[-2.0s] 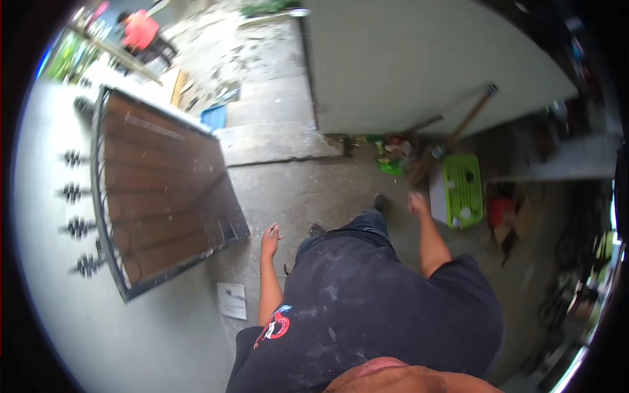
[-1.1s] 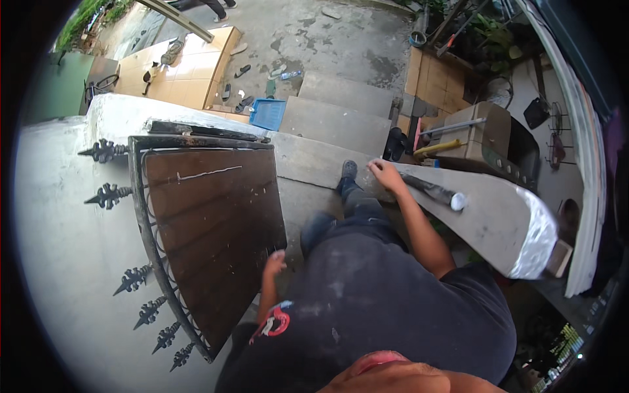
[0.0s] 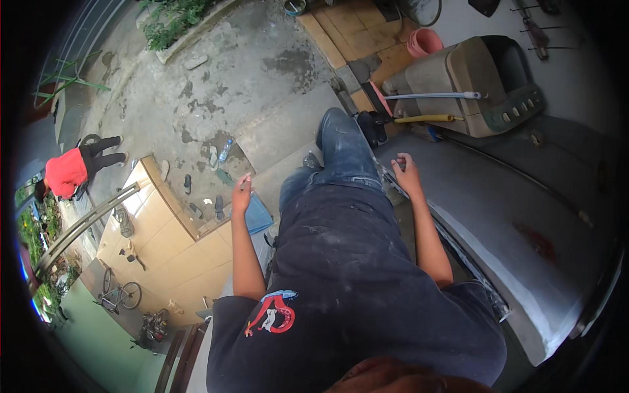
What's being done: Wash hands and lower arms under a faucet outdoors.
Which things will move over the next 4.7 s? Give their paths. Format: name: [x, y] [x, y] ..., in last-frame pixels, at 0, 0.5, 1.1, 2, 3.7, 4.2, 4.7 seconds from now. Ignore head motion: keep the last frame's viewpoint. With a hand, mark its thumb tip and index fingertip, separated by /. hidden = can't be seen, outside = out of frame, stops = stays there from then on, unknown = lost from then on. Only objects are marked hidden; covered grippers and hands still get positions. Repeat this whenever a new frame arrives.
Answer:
left hand: [250, 178]/[250, 175] [245, 87]/[246, 89] outside/[334, 4] outside outside outside/[414, 2] outside
right hand: [393, 162]/[400, 155] [394, 66]/[386, 68] [389, 24]/[389, 27] outside outside outside/[412, 2] outside

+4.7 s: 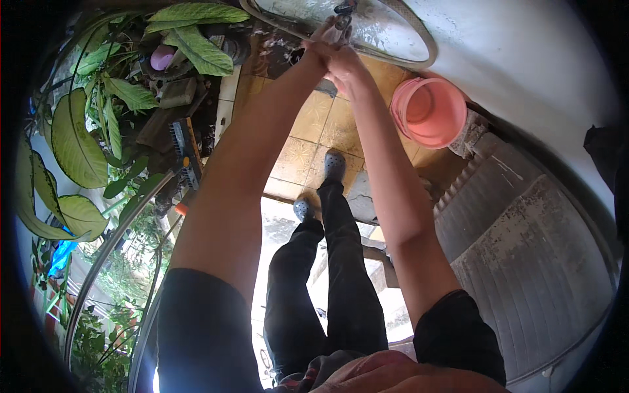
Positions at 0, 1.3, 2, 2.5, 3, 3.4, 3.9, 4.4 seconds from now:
left hand: [313, 36]/[329, 18] [292, 22]/[313, 20] [335, 0]/outside [363, 16]/[349, 23] [350, 15]/[352, 18] [428, 111]/[418, 87] [413, 142]/[420, 128] [349, 31]/[345, 25]
right hand: [292, 38]/[302, 37] [323, 30]/[312, 36] [360, 1]/[356, 3] [357, 18]/[353, 19] [330, 7]/[332, 1] [338, 28]/[344, 31] [295, 53]/[299, 51] [308, 32]/[308, 21]

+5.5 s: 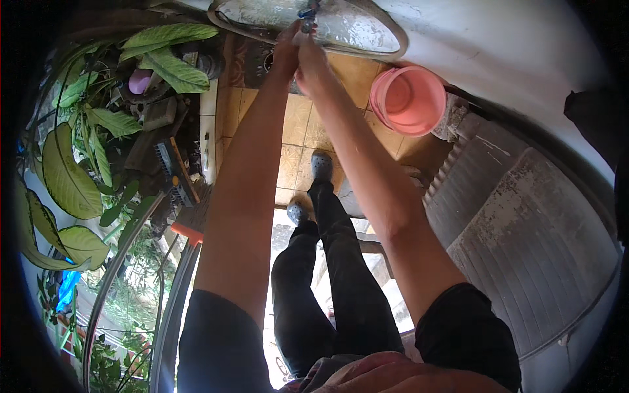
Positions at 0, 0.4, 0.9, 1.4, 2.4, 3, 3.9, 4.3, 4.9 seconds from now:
left hand: [302, 31]/[309, 27] [299, 56]/[299, 52] [301, 61]/[299, 57] [259, 59]/[260, 54] [347, 141]/[331, 132] [328, 104]/[349, 108] [296, 34]/[303, 43] [245, 50]/[272, 44] [264, 20]/[299, 10]
right hand: [299, 29]/[292, 36] [242, 139]/[256, 94] [236, 226]/[225, 186] [191, 259]/[177, 230] [270, 43]/[273, 42] [274, 47]/[274, 53] [283, 33]/[308, 29] [255, 51]/[269, 43] [261, 42]/[262, 29]

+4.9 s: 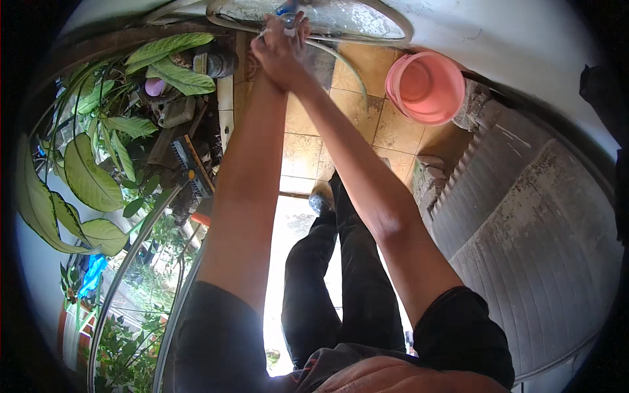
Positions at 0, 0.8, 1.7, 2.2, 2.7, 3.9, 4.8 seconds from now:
left hand: [261, 25]/[294, 10] [287, 37]/[299, 34] [287, 22]/[300, 21] [270, 18]/[278, 25] [274, 175]/[273, 158] unknown
right hand: [258, 47]/[258, 34] [280, 46]/[282, 37] [276, 21]/[295, 1] [386, 44]/[371, 32] [394, 238]/[405, 231] outside outside

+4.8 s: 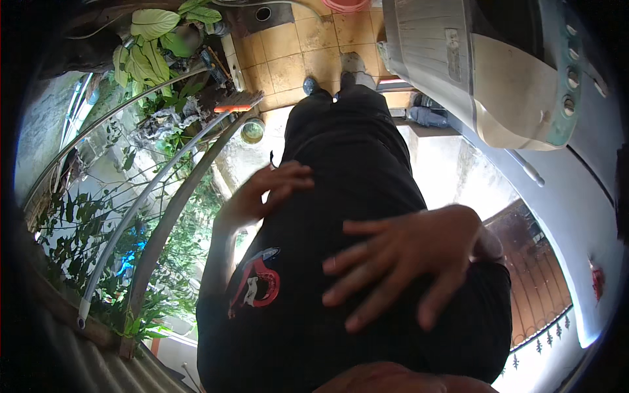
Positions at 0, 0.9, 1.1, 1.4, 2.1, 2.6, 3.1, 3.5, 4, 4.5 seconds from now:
left hand: [283, 203]/[298, 190] [268, 191]/[280, 169] [288, 248]/[327, 242] [299, 143]/[301, 127] [331, 121]/[316, 109] [327, 121]/[316, 107] [338, 117]/[328, 106] [332, 160]/[324, 144] [331, 129]/[321, 115] [324, 138]/[317, 125]
right hand: [416, 317]/[346, 307] [415, 147]/[410, 126] [397, 195]/[379, 171] [390, 136]/[389, 120] [352, 117]/[364, 105] [345, 107]/[356, 98] [354, 109]/[361, 105] [350, 149]/[356, 132] [342, 126]/[349, 110] [343, 128]/[349, 112]

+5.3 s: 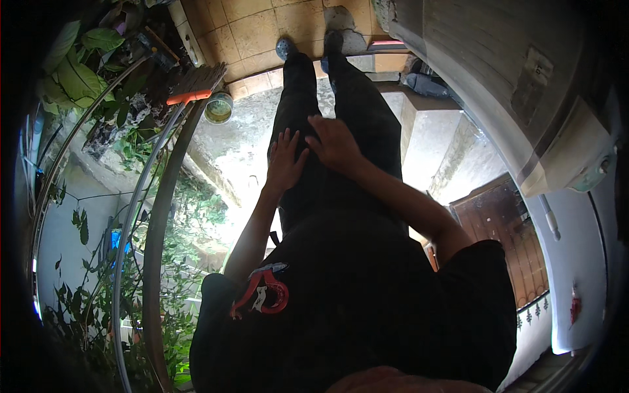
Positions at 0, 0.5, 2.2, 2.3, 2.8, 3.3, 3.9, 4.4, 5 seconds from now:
left hand: [307, 153]/[297, 132] [305, 143]/[291, 124] [331, 163]/[320, 140] [338, 172]/[323, 145] [318, 86]/[293, 84] [337, 96]/[306, 92] [357, 100]/[357, 107] [357, 101]/[355, 104] [354, 111]/[351, 115]
right hand: [307, 144]/[311, 120] [344, 165]/[347, 135] [394, 125]/[397, 99] [392, 129]/[394, 102] [392, 83]/[402, 75] [356, 84]/[370, 75] [359, 47]/[354, 53] [343, 47]/[337, 59] [345, 45]/[344, 46]

